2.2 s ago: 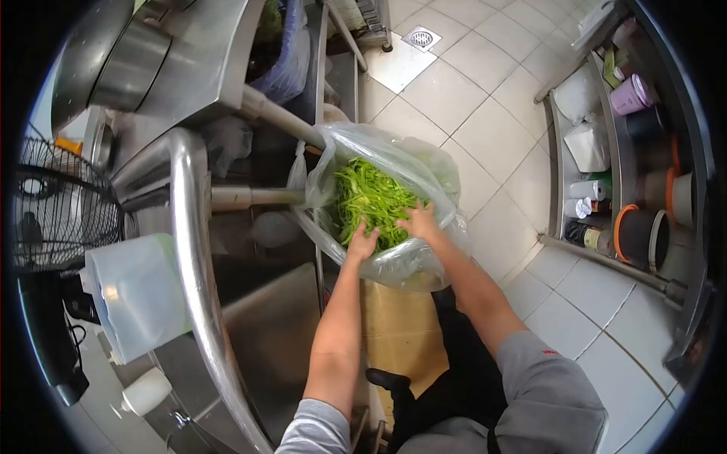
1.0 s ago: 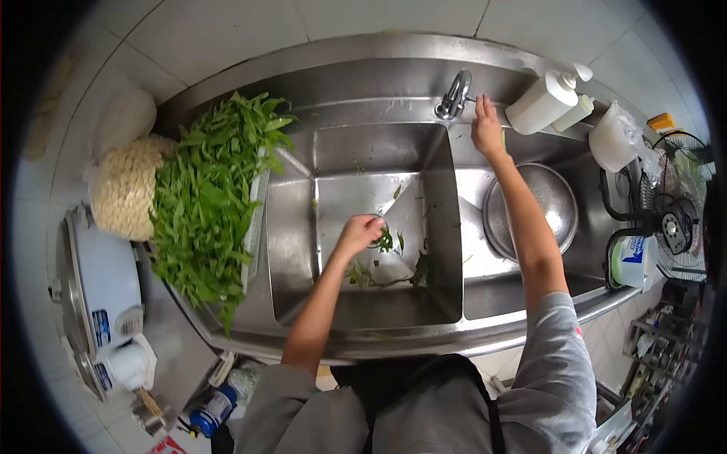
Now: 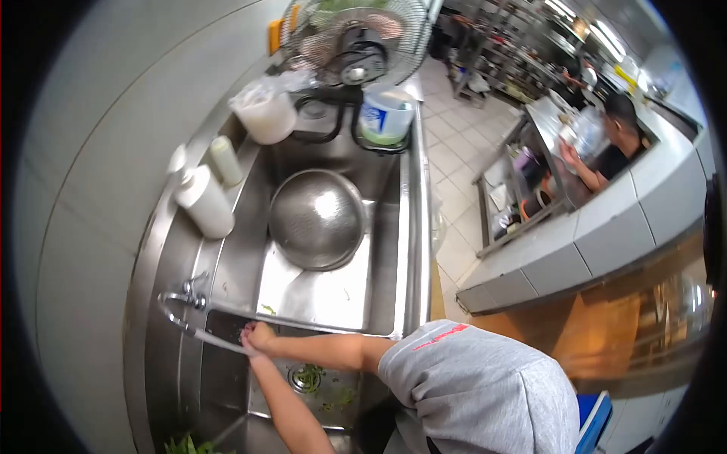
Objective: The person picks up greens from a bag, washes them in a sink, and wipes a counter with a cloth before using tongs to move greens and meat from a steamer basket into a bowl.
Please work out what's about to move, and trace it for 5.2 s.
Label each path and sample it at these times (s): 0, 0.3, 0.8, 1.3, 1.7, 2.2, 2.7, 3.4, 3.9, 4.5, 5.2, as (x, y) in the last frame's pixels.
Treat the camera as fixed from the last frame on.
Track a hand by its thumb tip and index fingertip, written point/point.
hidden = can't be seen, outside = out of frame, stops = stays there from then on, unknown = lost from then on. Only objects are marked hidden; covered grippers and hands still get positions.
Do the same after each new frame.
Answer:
small yellow-green sponge: (225, 323) (221, 316) (213, 301) (198, 251) (246, 351) hidden hidden hidden hidden hidden hidden
left hand: (242, 324)/(247, 317) (232, 326)/(238, 313) (231, 332)/(231, 321) (266, 344)/(267, 341) (265, 344)/(259, 343) (292, 389)/(284, 387) (284, 399)/(280, 388) (345, 270)/(336, 259) (405, 197)/(387, 199) (481, 141)/(468, 138) (451, 138)/(450, 140)
right hand: (239, 333)/(243, 333) (235, 326)/(240, 328) (204, 304)/(207, 308) (187, 265)/(190, 259) (250, 357)/(247, 355) (266, 392)/(264, 388) (221, 377)/(208, 368) (315, 233)/(317, 264) (417, 227)/(406, 222) (470, 153)/(464, 148) (499, 111)/(499, 118)

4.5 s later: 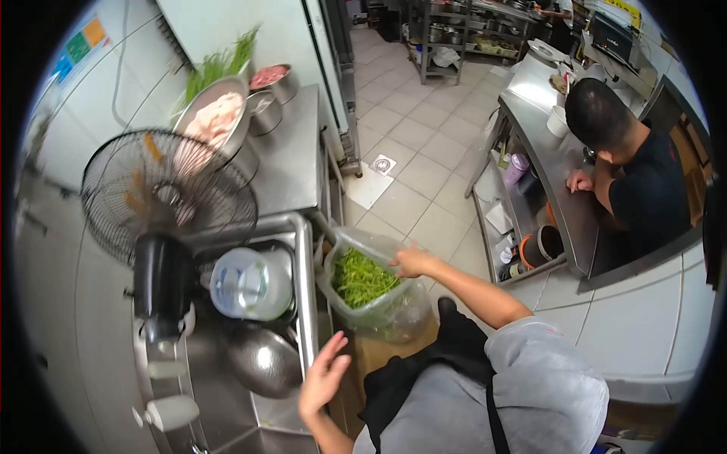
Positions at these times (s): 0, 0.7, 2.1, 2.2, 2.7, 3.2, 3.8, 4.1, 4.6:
white cup of limes: (558, 121) (558, 121) (558, 121) (558, 121) (558, 121) (558, 121) (558, 121) (570, 120) (573, 118)
left hand: (349, 357)/(341, 334) (395, 204)/(394, 209) (501, 95)/(499, 101) (497, 85)/(498, 89) (521, 73)/(511, 73) (500, 80)/(494, 82) (490, 83)/(487, 85) (500, 79)/(498, 81) (463, 66)/(462, 68)
right hand: (396, 277)/(390, 263) (466, 110)/(471, 119) (493, 79)/(494, 84) (519, 89)/(517, 90) (597, 159)/(597, 163) (590, 146)/(595, 152) (574, 153)/(576, 157) (562, 115)/(566, 123) (527, 59)/(531, 63)

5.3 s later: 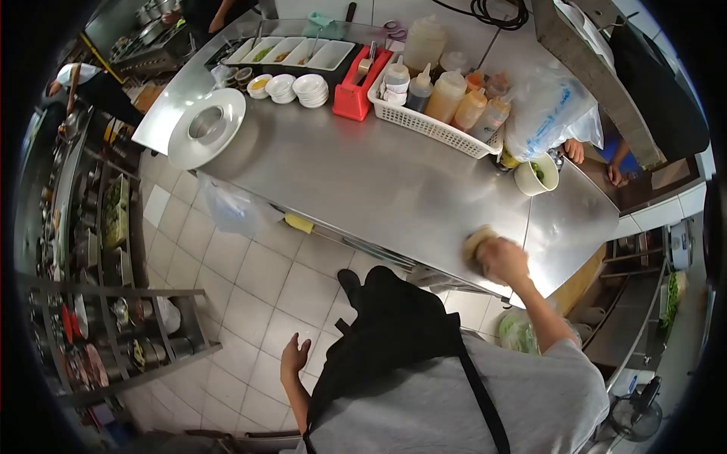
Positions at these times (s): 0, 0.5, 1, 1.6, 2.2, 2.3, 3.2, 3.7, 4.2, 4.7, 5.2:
tan wiping cloth: (479, 247) (370, 170) (545, 312) (512, 247) (583, 219) (591, 230) (474, 284) (376, 186) (250, 197) (170, 119) (154, 102)
left hand: (305, 337)/(293, 329) (288, 268)/(280, 257) (295, 265)/(308, 257) (524, 258)/(529, 269) (521, 253)/(515, 247) (511, 248)/(508, 242) (485, 243)/(501, 248) (346, 164)/(351, 151) (254, 204)/(255, 195) (171, 117)/(175, 107) (153, 99)/(150, 95)
right hand: (485, 252)/(488, 246) (336, 175)/(343, 160) (566, 302)/(562, 303) (539, 260)/(545, 253) (600, 206)/(607, 208) (607, 221)/(615, 227) (497, 239)/(491, 237) (394, 210)/(397, 197) (384, 186)/(393, 172) (323, 129)/(332, 122) (293, 123)/(307, 120)

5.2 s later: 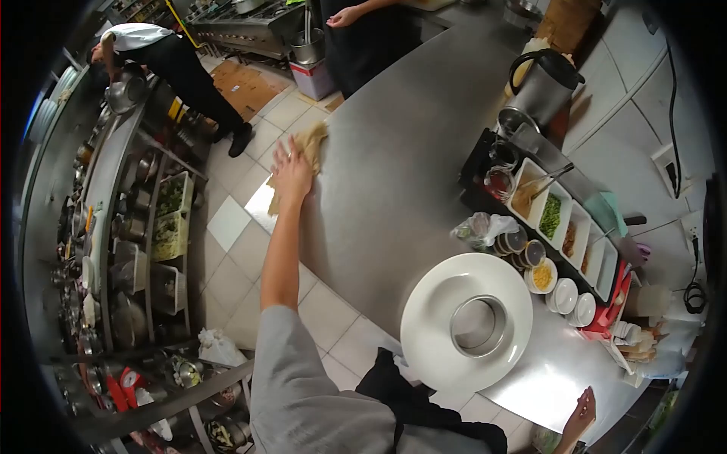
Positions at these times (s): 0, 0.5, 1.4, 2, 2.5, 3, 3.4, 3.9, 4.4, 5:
tan wiping cloth: (302, 157) (402, 202) (259, 190) (427, 348) (551, 437) (603, 391) (609, 385) (609, 385) hidden hidden
left hand: (303, 152)/(293, 138) (405, 210)/(411, 187) (266, 182)/(259, 179) (462, 377)/(453, 359) (570, 424)/(559, 420) (603, 386)/(606, 376) (618, 381)/(623, 376) (650, 363)/(648, 358) (667, 376)/(668, 374) unknown
right hand: (586, 394)/(590, 386) (585, 373)/(588, 366) (587, 379)/(590, 372) outside outside outside outside outside (627, 442)/(627, 441) (641, 430)/(639, 431)

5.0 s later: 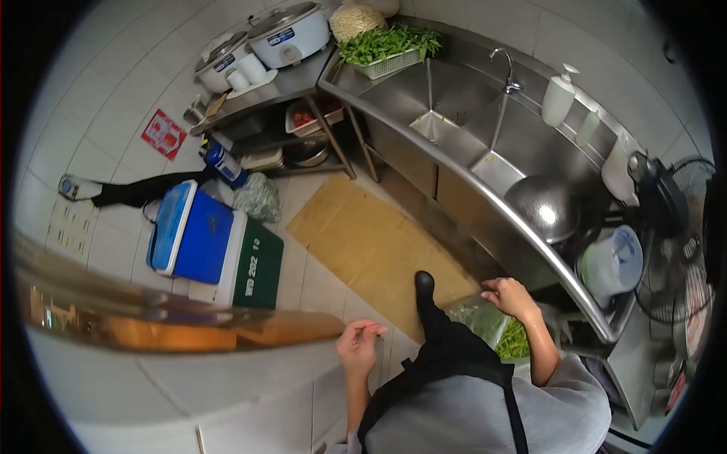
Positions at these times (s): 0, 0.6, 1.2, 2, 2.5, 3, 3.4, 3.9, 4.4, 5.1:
left hand: (376, 322)/(374, 322) (354, 109)/(357, 120) (439, 74)/(442, 74) (488, 74)/(493, 78) (471, 126)/(469, 137) (468, 125)/(467, 127) (465, 136)/(461, 139) (467, 87)/(471, 88) (463, 84)/(467, 85) (430, 70)/(433, 73)
right hand: (486, 290)/(488, 281) (464, 94)/(468, 90) (518, 91)/(524, 86) (496, 80)/(494, 76) (476, 90)/(472, 89) (470, 100)/(472, 107) (525, 85)/(524, 90) (483, 91)/(480, 87) (482, 90)/(480, 85) (467, 76)/(464, 75)

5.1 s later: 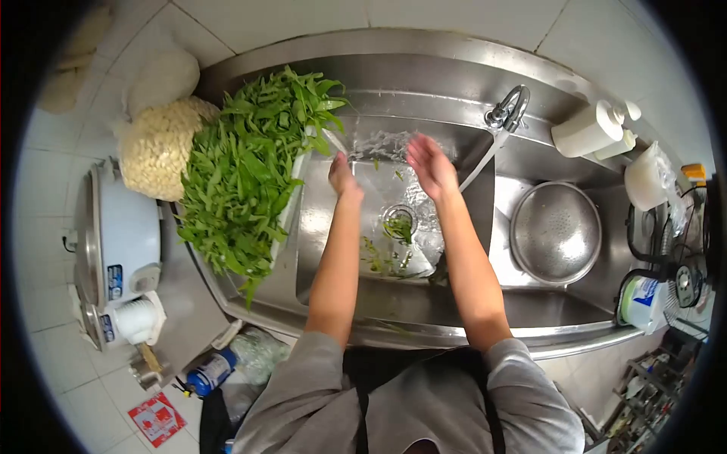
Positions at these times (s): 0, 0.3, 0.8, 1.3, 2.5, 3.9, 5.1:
chrome faucet with lever: (507, 111) (507, 111) (507, 111) (507, 111) (505, 109) (536, 121) hidden
left hand: (345, 151)/(347, 146) (342, 203)/(348, 200) (309, 260)/(303, 251) (404, 243)/(382, 225) (482, 252)/(476, 244) (381, 224)/(376, 211) (380, 257)/(373, 247)
right hand: (431, 140)/(420, 137) (466, 160)/(462, 155) (428, 199)/(421, 196) (475, 161)/(473, 160) (544, 111)/(539, 109) (370, 170)/(369, 164) (391, 223)/(392, 216)

